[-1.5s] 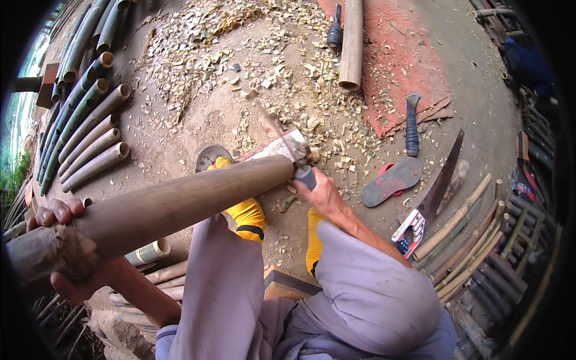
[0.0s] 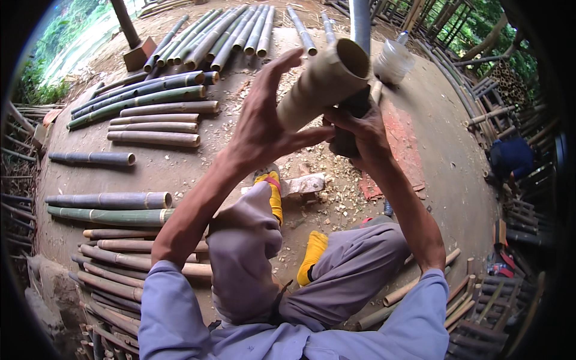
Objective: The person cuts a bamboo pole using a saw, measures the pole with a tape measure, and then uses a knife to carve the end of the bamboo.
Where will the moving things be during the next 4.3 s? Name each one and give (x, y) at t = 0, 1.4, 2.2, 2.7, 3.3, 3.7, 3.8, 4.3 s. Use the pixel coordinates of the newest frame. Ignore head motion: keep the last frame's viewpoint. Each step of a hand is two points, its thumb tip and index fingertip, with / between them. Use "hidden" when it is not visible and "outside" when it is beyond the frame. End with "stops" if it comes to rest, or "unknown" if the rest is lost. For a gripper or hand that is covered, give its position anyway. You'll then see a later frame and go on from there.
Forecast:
tan bamboo tube with a middle node: (322, 85) (166, 200) (173, 187) (185, 187) (188, 179) (179, 171) (177, 167) (189, 163)
long machete knife: (360, 54) (233, 157) (250, 163) (250, 154) (296, 117) (263, 120) (329, 111) (288, 162)
left hand: (326, 131)/(301, 55) (158, 270)/(121, 196) (168, 269)/(144, 182) (180, 264)/(158, 176) (189, 244)/(168, 162) (170, 233)/(153, 150) (166, 229)/(152, 148) (178, 230)/(163, 145)
right hand: (328, 109)/(336, 89) (243, 196)/(256, 188) (255, 196)/(269, 189) (255, 193)/(268, 185) (270, 176)/(283, 162) (259, 176)/(270, 165) (265, 174)/(277, 160) (264, 185)/(278, 171)

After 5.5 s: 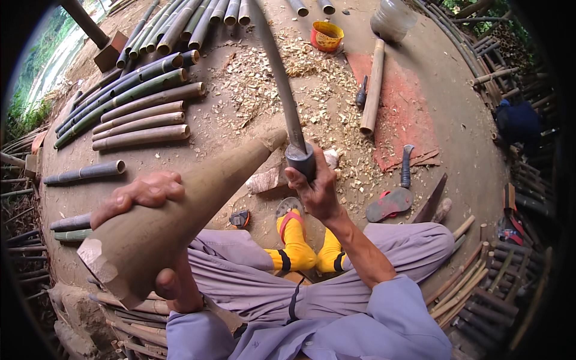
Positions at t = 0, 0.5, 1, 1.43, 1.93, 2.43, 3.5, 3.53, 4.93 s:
tan bamboo tube with a middle node: (193, 200) (187, 200) (187, 184) (189, 176) (197, 168) (209, 160) (224, 169) (225, 168) (250, 170)
long machete knife: (288, 103) (352, 97) (312, 142) (344, 102) (288, 140) (290, 115) (306, 85) (318, 75) (318, 98)
left hand: (179, 306)/(117, 199) (180, 289)/(125, 185) (161, 253)/(119, 156) (172, 210)/(126, 131) (180, 201)/(138, 126) (191, 188)/(141, 119) (199, 215)/(156, 133) (203, 214)/(158, 132) (226, 244)/(178, 144)
right hand: (286, 171)/(297, 151) (292, 187)/(302, 166) (282, 173)/(296, 156) (284, 164)/(298, 149) (284, 160)/(298, 149) (293, 160)/(305, 155) (306, 153)/(316, 141) (308, 155)/(321, 140) (309, 162)/(322, 154)

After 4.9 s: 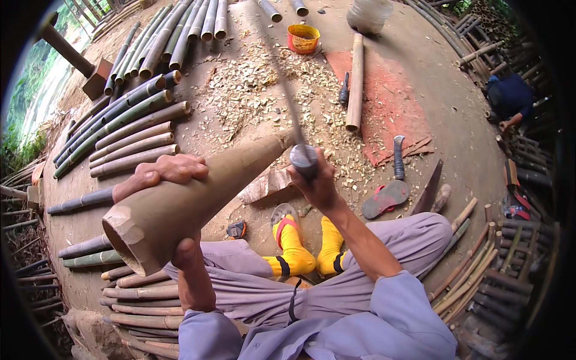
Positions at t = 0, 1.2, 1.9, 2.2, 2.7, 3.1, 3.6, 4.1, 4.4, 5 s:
tan bamboo tube with a middle node: (207, 189) (200, 191) (212, 204) (218, 192) (205, 97) (208, 87) (261, 182) (268, 201) stops
long machete knife: (290, 103) (296, 115) (284, 146) (290, 93) (318, 107) (389, 77) (384, 92) (245, 213) (242, 229) (248, 222)
left hand: (193, 255)/(144, 174) (175, 268)/(144, 190) (205, 278)/(179, 201) (204, 285)/(176, 197) (274, 132)/(252, 110) (240, 92)/(202, 63) (257, 159)/(276, 168) (250, 210)/(278, 222) stops
right hand: (288, 168)/(302, 158) (305, 164)/(308, 166) (293, 167)/(305, 162) (297, 166)/(305, 159) (321, 152)/(323, 157) (379, 136)/(381, 132) (390, 139)/(398, 131) (290, 224)/(293, 205) (292, 228)/(296, 214) (292, 218)/(296, 206)

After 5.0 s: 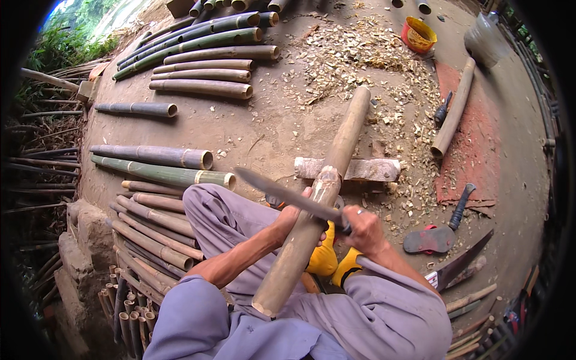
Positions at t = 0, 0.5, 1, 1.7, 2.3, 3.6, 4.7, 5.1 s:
tan bamboo tube with a middle node: (324, 191) (322, 194) (317, 189) (315, 182) (314, 182) (319, 187) (316, 186) (315, 192)
long machete knife: (295, 200) (307, 178) (313, 159) (282, 205) (314, 163) (332, 155) (326, 152) (309, 171)
left hand: (305, 188)/(327, 217) (310, 191)/(333, 213) (300, 184)/(324, 211) (289, 190)/(314, 208) (288, 187)/(314, 202) (294, 196)/(316, 214) (289, 198)/(317, 219) (290, 197)/(318, 219)
right hand: (341, 218)/(352, 208) (346, 212)/(355, 204) (338, 211)/(351, 200) (330, 220)/(342, 205) (345, 199)/(354, 193) (344, 201)/(355, 193) (344, 197)/(354, 189) (341, 204)/(351, 195)

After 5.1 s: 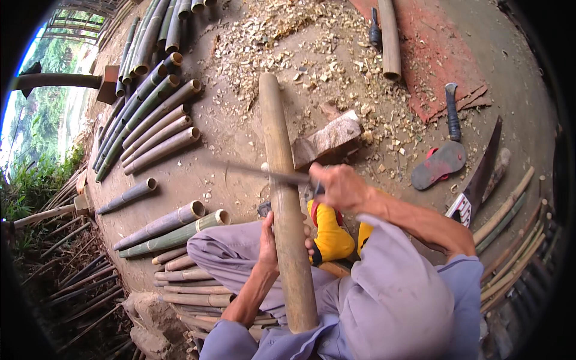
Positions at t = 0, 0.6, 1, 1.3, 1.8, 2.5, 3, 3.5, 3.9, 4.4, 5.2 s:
tan bamboo tube with a middle node: (284, 191) (282, 198) (284, 194) (278, 192) (276, 192) (275, 197) (275, 197) (279, 196) (276, 197) (276, 194) (366, 89)
long machete knife: (270, 175) (267, 189) (267, 182) (271, 200) (262, 208) (261, 187) (258, 228) (270, 173) (258, 239) (302, 130) (344, 149)
left hand: (263, 208)/(301, 213) (263, 210)/(301, 217) (260, 214)/(298, 214) (256, 210)/(293, 216) (259, 211)/(297, 214) (256, 212)/(292, 213) (256, 217)/(295, 218) (260, 215)/(300, 218) (256, 218)/(297, 221) (257, 213)/(298, 218) (364, 150)/(347, 123)
right hand: (319, 185)/(322, 173) (317, 193)/(320, 180) (314, 194)/(316, 184) (309, 193)/(312, 185) (311, 194)/(311, 182) (306, 190)/(309, 182) (307, 206)/(309, 197) (316, 185)/(317, 177) (308, 205)/(311, 198) (333, 166)/(340, 153) (356, 187)/(364, 156)

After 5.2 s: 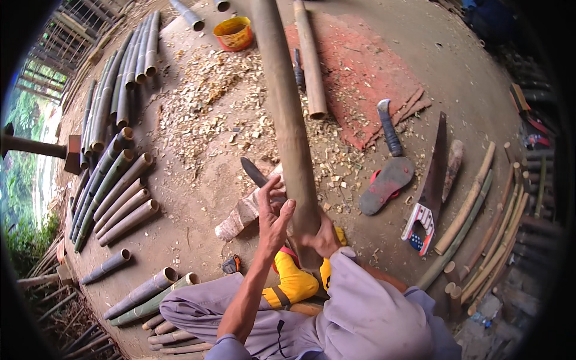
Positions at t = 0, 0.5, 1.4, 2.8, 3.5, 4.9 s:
tan bamboo tube with a middle node: (292, 139) (357, 69) (348, 74) stops
long machete knife: (259, 176) (259, 176) (259, 176) (270, 159) (290, 183) (364, 143)
smooth brown bamboo tube: (311, 58) (311, 58) (310, 101) (174, 195) (179, 196) (220, 210)
left hand: (295, 201)/(277, 179) (239, 228)/(228, 213) (221, 193)/(216, 182) (134, 188)/(140, 176) (135, 192)/(136, 174) (196, 218)/(207, 220)
right hand: (298, 235)/(303, 203) (342, 112)/(356, 96) (328, 204)/(331, 165) (294, 217)/(303, 194) (290, 207)/(300, 193) (368, 167)/(378, 152)

